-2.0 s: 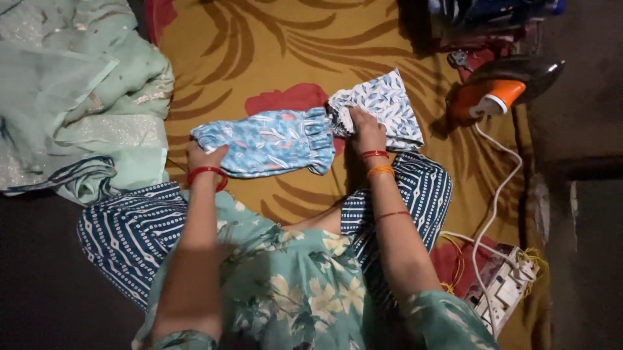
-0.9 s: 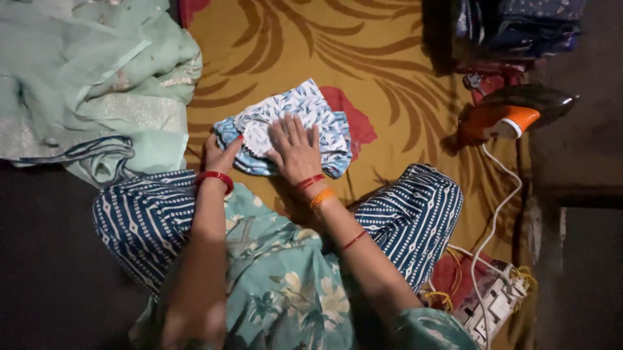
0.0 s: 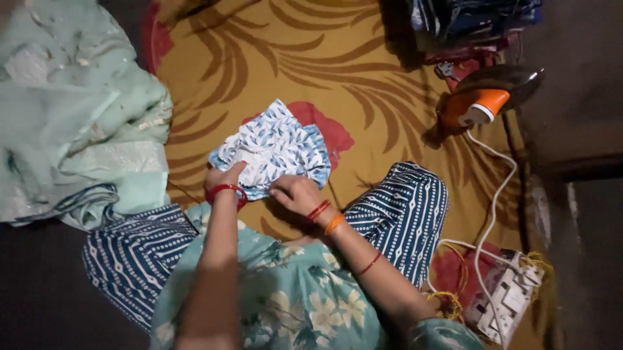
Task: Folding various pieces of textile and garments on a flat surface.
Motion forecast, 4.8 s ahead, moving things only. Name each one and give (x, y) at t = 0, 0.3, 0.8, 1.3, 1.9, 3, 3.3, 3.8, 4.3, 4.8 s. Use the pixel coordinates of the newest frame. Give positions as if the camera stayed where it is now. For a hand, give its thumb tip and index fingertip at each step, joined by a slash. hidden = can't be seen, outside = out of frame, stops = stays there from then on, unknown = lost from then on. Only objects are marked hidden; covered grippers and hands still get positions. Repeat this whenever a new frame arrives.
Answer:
white leaf-print folded garment: (268, 149) (273, 137) (336, 93) outside outside stops
blue floral ruffled garment: (297, 160) (278, 171) (389, 109) outside outside stops
mint green saree with silver border: (80, 117) (80, 117) (80, 117) (80, 117) (80, 117) (80, 117) (80, 117) (80, 117) (44, 150) (50, 151)
left hand: (244, 164)/(220, 163) (257, 140)/(255, 132) (311, 89)/(310, 76) outside (453, 5)/outside (210, 192)/(210, 176) (209, 165)/(212, 146) (145, 161)/(139, 152) (86, 197)/(74, 200) (126, 173)/(127, 164)
right hand: (275, 195)/(271, 188) (268, 207)/(264, 197) (384, 96)/(386, 71) outside (465, 22)/(473, 18) (305, 162)/(305, 149) (304, 166)/(305, 152) (262, 171)/(261, 159) (33, 183)/(19, 167) (18, 204)/outside

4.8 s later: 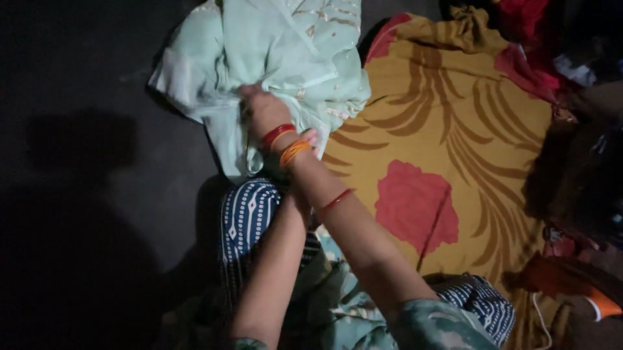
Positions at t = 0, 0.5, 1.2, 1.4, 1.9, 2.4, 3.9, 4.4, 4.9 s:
mint green saree with silver border: (268, 73) (337, 95) (409, 169) (437, 185) (386, 155) (397, 168) (377, 163) (388, 164) (406, 176)
left hand: (309, 139)/(309, 130) (367, 186)/(369, 176) (390, 235)/(378, 242) (386, 190)/(382, 184) (358, 217)/(363, 197) (373, 208)/(380, 206) (357, 214)/(356, 204) (336, 179)/(330, 169) (356, 195)/(344, 174)
right hand: (243, 108)/(236, 90) (441, 130)/(440, 120) (450, 241)/(467, 234) (390, 268)/(390, 259) (412, 229)/(405, 221) (399, 220)/(398, 209) (454, 248)/(446, 248) (429, 223)/(434, 214) (358, 253)/(355, 228)

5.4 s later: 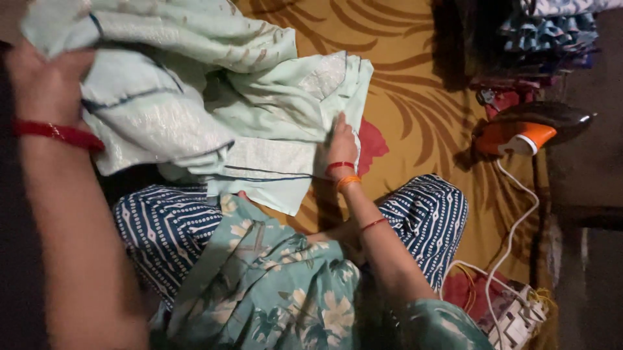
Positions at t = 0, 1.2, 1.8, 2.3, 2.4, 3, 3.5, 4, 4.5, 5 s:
mint green saree with silver border: (209, 92) (256, 113) (262, 91) (262, 77) (249, 74) (256, 87) (261, 94) (255, 78) (252, 91) (240, 92)
left hand: (93, 58)/(81, 19) (161, 147)/(179, 155) outside (173, 38)/(179, 35) (226, 99)/(233, 96) (269, 179)/(259, 161) (305, 163)/(308, 142) (264, 154)/(267, 147) (232, 143)/(236, 138) (227, 148)/(232, 145)
right hand: (318, 147)/(340, 111) (490, 95)/(488, 112) (329, 138)/(334, 126) (326, 143)/(332, 143) (335, 134)/(332, 141) (308, 182)/(303, 181) (303, 149)/(314, 113) (331, 158)/(316, 137) (417, 162)/(395, 144) (347, 160)/(362, 159)

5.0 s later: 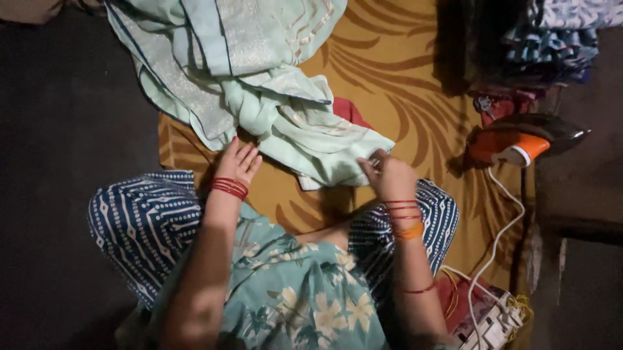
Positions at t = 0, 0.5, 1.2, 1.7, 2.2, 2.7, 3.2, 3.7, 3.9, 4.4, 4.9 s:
mint green saree with silver border: (253, 83) (260, 83) (255, 76) (239, 76) (250, 67) (257, 46) (283, 59) (281, 73) (279, 77) (284, 50) (261, 42)
left hand: (234, 139)/(239, 136) (217, 108)/(215, 106) (222, 101)/(202, 93) (206, 69)/(200, 69) outside (279, 149)/(280, 137) (290, 142)/(307, 144) (252, 182)/(269, 175) (249, 190)/(247, 168) (194, 160)/(116, 101) (284, 170)/(288, 121)
right hand: (359, 160)/(373, 161) (342, 90)/(344, 71) (339, 98)/(346, 72) (284, 1)/(289, 2) outside (326, 106)/(325, 99) (337, 185)/(334, 178) (366, 157)/(365, 152) (351, 163)/(361, 153) (394, 155)/(398, 138) (372, 144)/(377, 127)

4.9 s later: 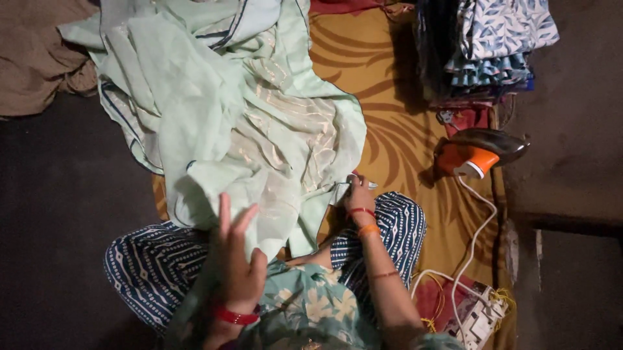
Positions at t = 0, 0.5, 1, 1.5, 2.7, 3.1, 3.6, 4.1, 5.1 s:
mint green saree with silver border: (234, 117) (216, 121) (211, 124) (208, 148) (228, 190) (229, 192) (238, 197) (228, 194) (230, 187)
left hand: (250, 246)/(246, 204) (295, 252)/(317, 234) (259, 221)/(250, 205) (268, 242)/(261, 226) (295, 309)/(305, 298) (293, 318)/(298, 306) (274, 322)/(305, 284) (269, 260)/(280, 250) (288, 261)/(283, 257)
right hand: (349, 191)/(352, 174) (322, 204)/(313, 205) (297, 240)/(303, 239) (316, 234)/(323, 230) (305, 330)/(297, 312) (323, 336)/(310, 317) (333, 349)/(317, 335) (394, 313)/(375, 303) (310, 272)/(307, 241)

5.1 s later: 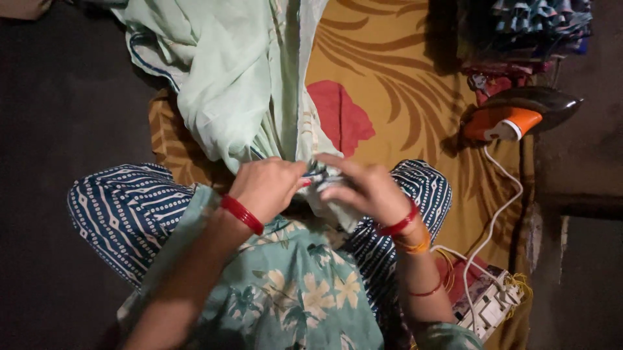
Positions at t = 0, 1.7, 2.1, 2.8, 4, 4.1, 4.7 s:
mint green saree with silver border: (243, 87) (254, 88) (266, 89) (214, 8) (217, 93) (214, 93) (230, 91)
left hand: (300, 179)/(294, 176) (311, 121)/(338, 119) (251, 93)/(273, 82) unknown
right hand: (326, 188)/(324, 157) (385, 287)/(384, 269) (453, 233)/(447, 219) (451, 86)/(435, 66) (316, 200)/(305, 188) (326, 217)/(312, 202) (313, 176)/(316, 159)

